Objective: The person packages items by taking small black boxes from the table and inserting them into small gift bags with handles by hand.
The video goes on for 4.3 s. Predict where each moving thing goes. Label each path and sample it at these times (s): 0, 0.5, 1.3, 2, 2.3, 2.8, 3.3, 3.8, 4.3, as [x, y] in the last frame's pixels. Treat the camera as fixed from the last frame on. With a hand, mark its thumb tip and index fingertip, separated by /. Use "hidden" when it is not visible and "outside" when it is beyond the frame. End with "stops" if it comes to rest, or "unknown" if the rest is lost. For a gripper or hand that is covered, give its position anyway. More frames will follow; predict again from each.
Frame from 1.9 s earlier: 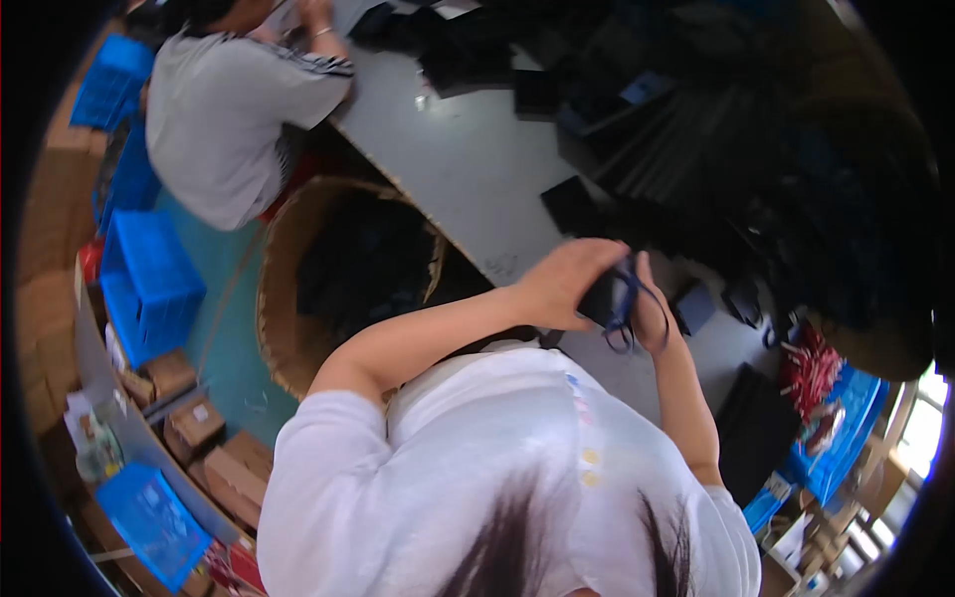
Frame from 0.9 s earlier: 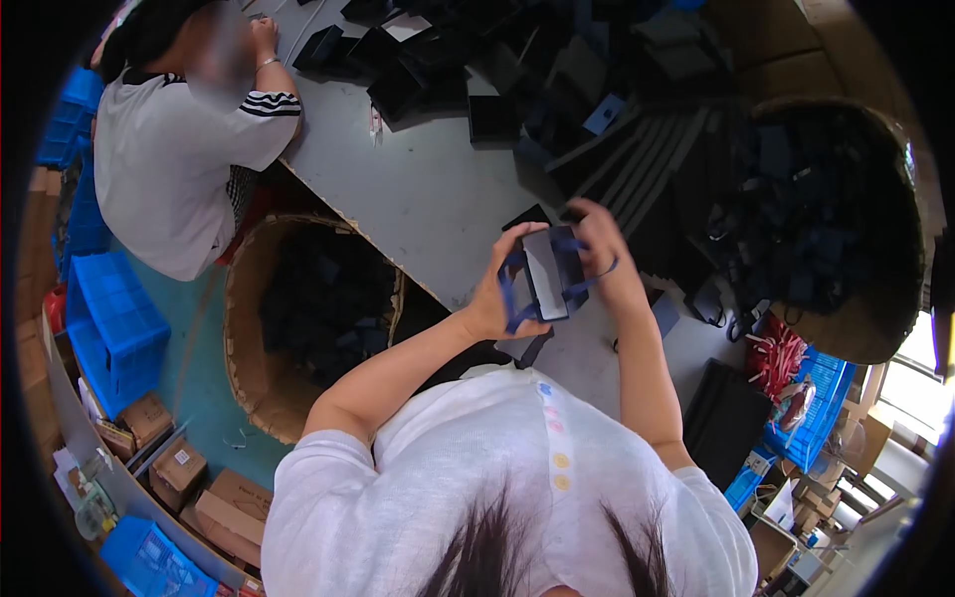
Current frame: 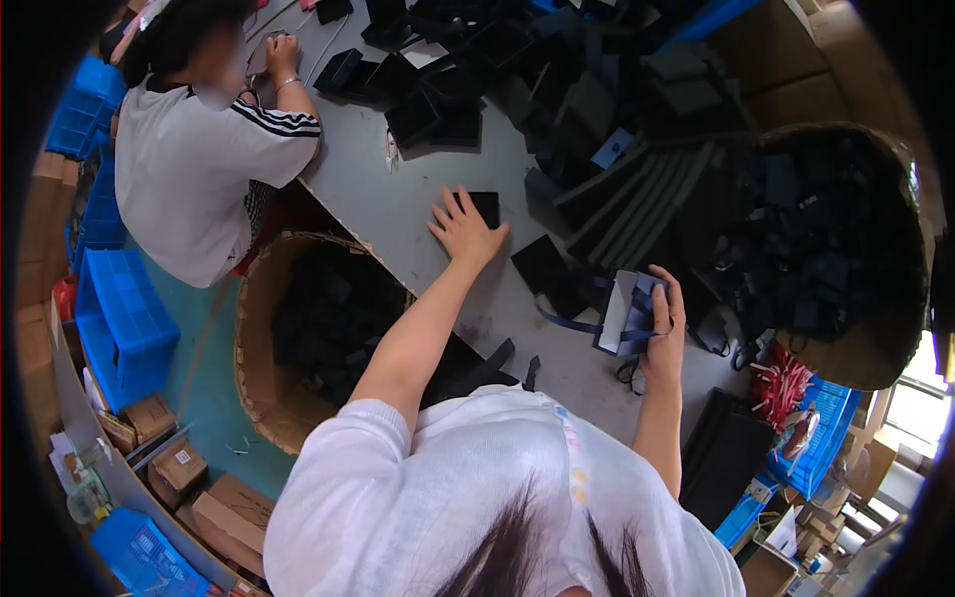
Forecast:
navy gift bag with handles: [631, 313] [614, 316] [416, 350] hidden hidden hidden hidden hidden hidden
small black box: [480, 210] [550, 276] hidden hidden hidden hidden hidden hidden hidden
navy gift bag with handles: [664, 348] [664, 348] [659, 346] [572, 351] [549, 324] [595, 316] [585, 317] [590, 328] [573, 336]
small black box: [458, 124] [458, 124] [458, 124] [458, 124] [458, 124] [453, 128] [463, 277] [482, 277] [531, 344]
left hand: [504, 225]/[460, 185] [532, 309]/[556, 233] [430, 338]/[427, 302] [556, 375]/[575, 301] [550, 364]/[546, 275] [431, 170]/[433, 116] [459, 277]/[421, 235] [483, 308]/[461, 246] [513, 371]/[545, 307]
right hand: [661, 286]/[656, 269] [637, 295]/[634, 288] [651, 363]/[667, 327] [600, 318]/[599, 305] [589, 273]/[561, 269] [631, 288]/[607, 285] [615, 293]/[609, 287] [618, 306]/[620, 297] [591, 306]/[590, 299]

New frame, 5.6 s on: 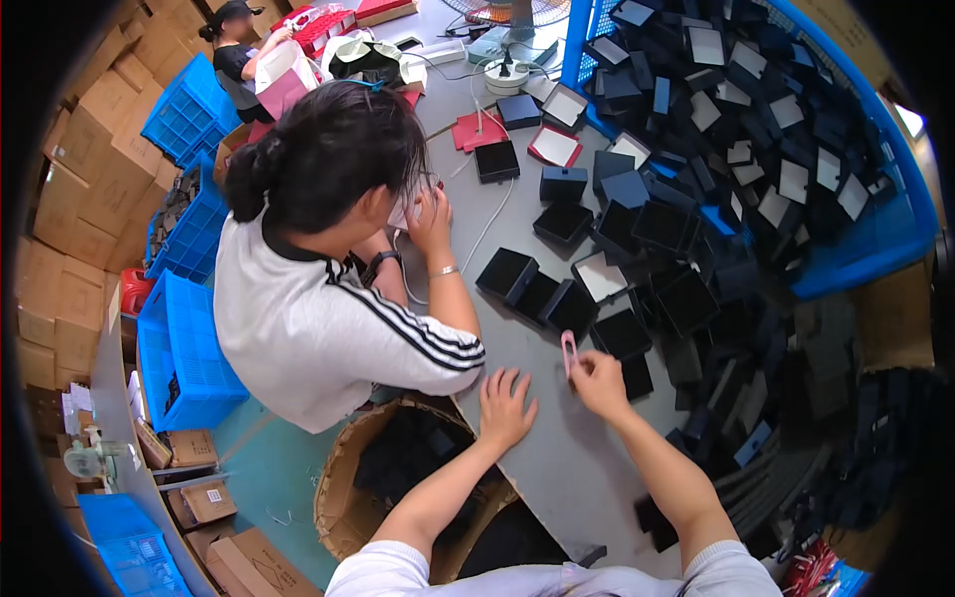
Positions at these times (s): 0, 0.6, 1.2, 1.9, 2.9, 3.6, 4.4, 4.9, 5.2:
pink thread snips: [570, 354] [462, 152] [460, 169] [460, 169] [460, 169] [460, 169] [460, 169] [460, 169] hidden
navy gift bag with handles: hidden hidden hidden hidden outside [678, 589] [718, 550] [725, 572] [714, 581]
small black box: [633, 376] [633, 376] [633, 376] [633, 376] [633, 376] [633, 376] [633, 376] [622, 440] [620, 432]
left hand: [538, 400]/[531, 375] [538, 400]/[532, 375] [534, 406]/[528, 380] [528, 562]/[525, 553] outside/[714, 591] outside/[685, 560] [661, 463]/[661, 420] [627, 465]/[647, 445] [616, 460]/[620, 423]
right hand: [576, 358]/[577, 361] [465, 155]/[474, 156] [705, 353]/[704, 332] [811, 519]/[820, 520] outside/[752, 591] [692, 595]/[706, 571] [749, 528]/[727, 520] [755, 548]/[737, 537] [745, 566]/[745, 555]

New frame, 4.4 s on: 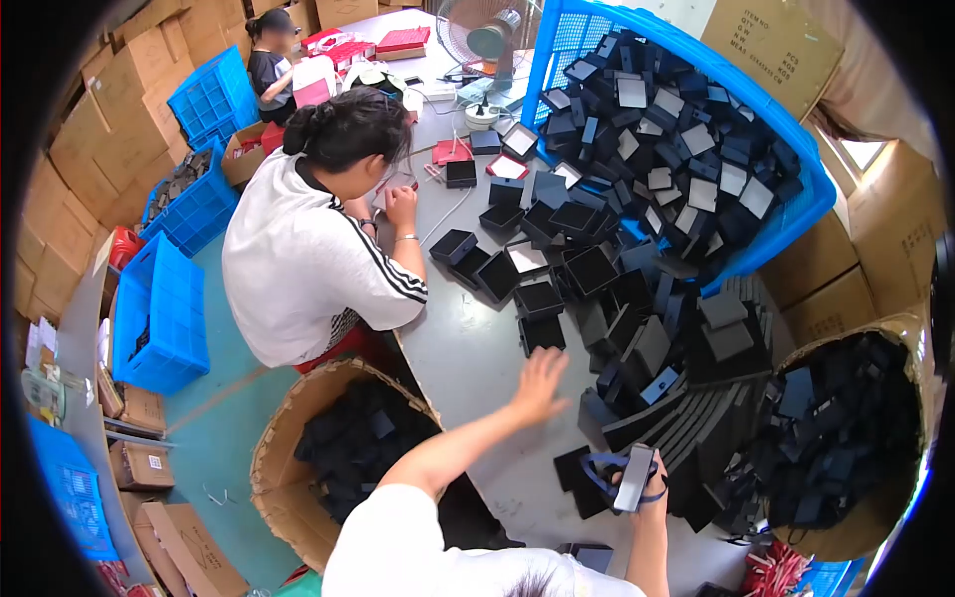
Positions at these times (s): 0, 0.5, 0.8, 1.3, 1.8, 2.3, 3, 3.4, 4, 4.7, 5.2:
navy gift bag with handles: [636, 478] [649, 505] [637, 509] [624, 527] [543, 541] hidden hidden hidden hidden hidden hidden
small black box: [542, 334] [538, 386] [536, 377] [586, 515] hidden hidden hidden hidden hidden hidden hidden
navy gift bag with handles: [591, 558] [591, 558] [591, 558] [591, 558] [591, 558] [596, 526] [562, 492] [595, 470] [613, 488] [595, 513] hidden
small black box: hidden [540, 293] [540, 293] [540, 293] [540, 293] [540, 293] [540, 293] [540, 293] [570, 407] hidden hidden
left hand: [574, 404]/[569, 356] [544, 411]/[561, 390] [533, 402]/[535, 363] [564, 538]/[611, 496] [543, 539]/[556, 513] [560, 572]/[570, 549] [576, 523]/[563, 461] [550, 383]/[538, 326] [553, 430]/[576, 377] [593, 530]/[627, 487] [499, 514]/[510, 488]
right hand: [664, 449]/[640, 447] [675, 471]/[656, 468] [668, 489]/[666, 482] [651, 507]/[643, 505] [549, 565]/[574, 524] [600, 549]/[626, 518] [630, 478]/[627, 473] [623, 444]/[610, 435] [645, 477]/[644, 471] [618, 509]/[627, 499] [725, 532]/[750, 520]

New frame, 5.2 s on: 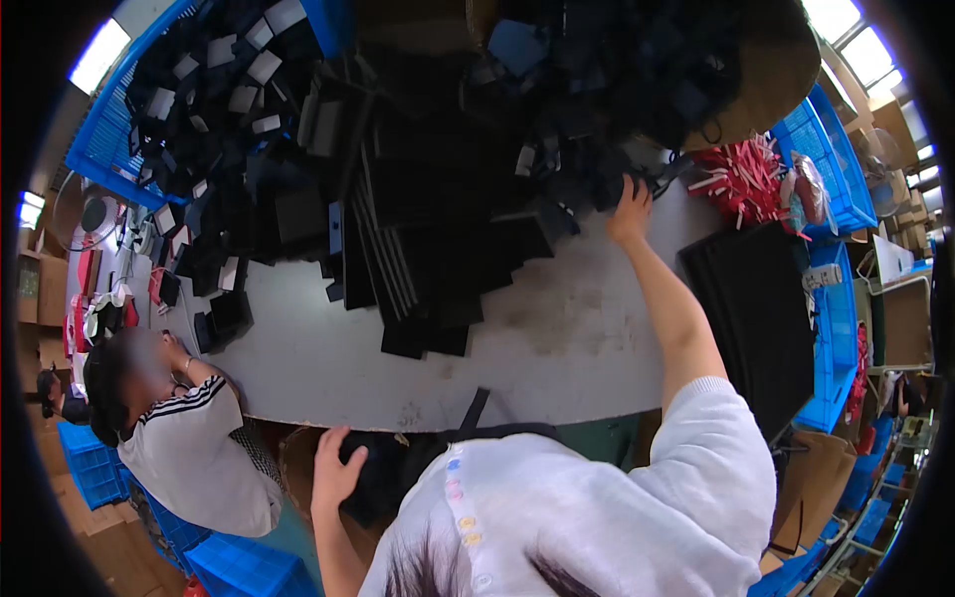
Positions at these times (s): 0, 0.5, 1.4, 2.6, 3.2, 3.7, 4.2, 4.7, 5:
navy gift bag with handles: hidden [602, 249] [378, 383] [367, 375] [420, 365] [418, 377] hidden hidden hidden
small black box: hidden hidden hidden [293, 338] [289, 354] [376, 415] hidden hidden hidden
navy gift bag with handles: hidden [617, 283] hidden [520, 363] [520, 363] [520, 363] [508, 344] [425, 385] [410, 397]
left hand: [365, 454]/[351, 430] [378, 427]/[365, 400] [419, 407]/[351, 354] [304, 360]/[297, 345] [316, 370]/[269, 360] [390, 444]/[360, 383] [352, 456]/[331, 434] [438, 430]/[379, 383] [428, 422]/[368, 386]
right hand: [618, 213]/[625, 178] [604, 249]/[623, 221] [384, 372]/[367, 345] [350, 331]/[351, 332] [413, 332]/[417, 327] [409, 346]/[418, 337] [502, 365]/[496, 323] [410, 394]/[386, 363] [372, 384]/[363, 373]

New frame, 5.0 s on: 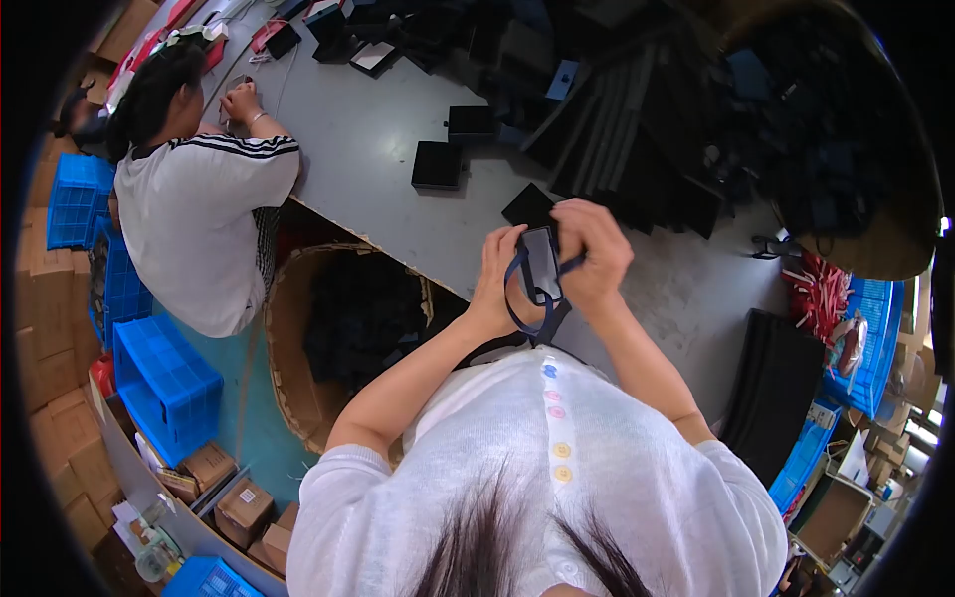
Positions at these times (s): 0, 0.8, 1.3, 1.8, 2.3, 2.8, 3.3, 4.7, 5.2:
navy gift bag with handles: [540, 266] [607, 257] [593, 252] [597, 258] [582, 273] hidden hidden hidden hidden
small black box: [437, 164] [436, 183] [438, 209] [520, 207] [561, 274] hidden hidden hidden hidden
small black box: [472, 124] [472, 124] [472, 124] [472, 124] [472, 124] [472, 124] [472, 124] [479, 141] [552, 236]
navy gift bag with handles: hidden hidden hidden hidden hidden hidden [683, 283] [617, 243] [598, 252]
left hand: [555, 299]/[530, 226] [448, 201]/[425, 151] [436, 243]/[426, 169] [511, 248]/[517, 170] [548, 302]/[573, 229] [433, 306]/[428, 280] [559, 300]/[555, 275] [472, 171]/[473, 118] [534, 277]/[553, 201]
right hand: [574, 223]/[568, 207] [633, 230]/[611, 230] [626, 227]/[611, 229] [632, 232]/[620, 231] [614, 249]/[610, 243] [659, 258]/[685, 233] [676, 314]/[704, 275] [650, 216]/[634, 206] [624, 227]/[614, 220]

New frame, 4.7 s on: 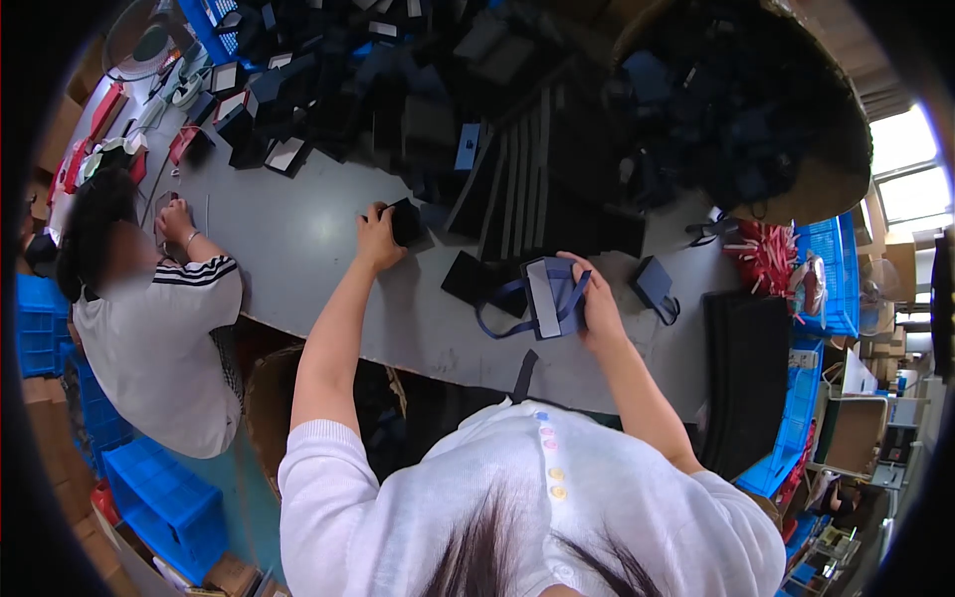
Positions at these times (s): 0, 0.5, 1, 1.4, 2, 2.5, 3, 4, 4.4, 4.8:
small black box: [403, 222] [490, 314] hidden hidden hidden hidden hidden hidden hidden hidden
navy gift bag with handles: [554, 297] [539, 308] [512, 345] hidden hidden hidden hidden hidden hidden hidden
navy gift bag with handles: [652, 282] [652, 282] [652, 282] [646, 279] [532, 313] [475, 304] [549, 295] [533, 307] [532, 322] [527, 334]
small black box: hidden hidden hidden hidden hidden hidden hidden [403, 336] [450, 341] [490, 352]
left hand: [403, 253]/[392, 202] [485, 354]/[483, 281] [507, 334]/[504, 304] [436, 374]/[429, 351] [548, 370]/[522, 278] [520, 343]/[447, 262] [366, 130]/[329, 88] [417, 345]/[355, 327] [463, 370]/[425, 312] [496, 382]/[489, 314]
right hand: [578, 263]/[561, 256] [556, 279]/[546, 274] [522, 353]/[519, 320] [633, 297]/[657, 262] [586, 317]/[572, 267] [533, 230]/[517, 228] [575, 269]/[546, 283] [558, 274]/[546, 276] [546, 288]/[541, 287] [541, 300]/[540, 299]

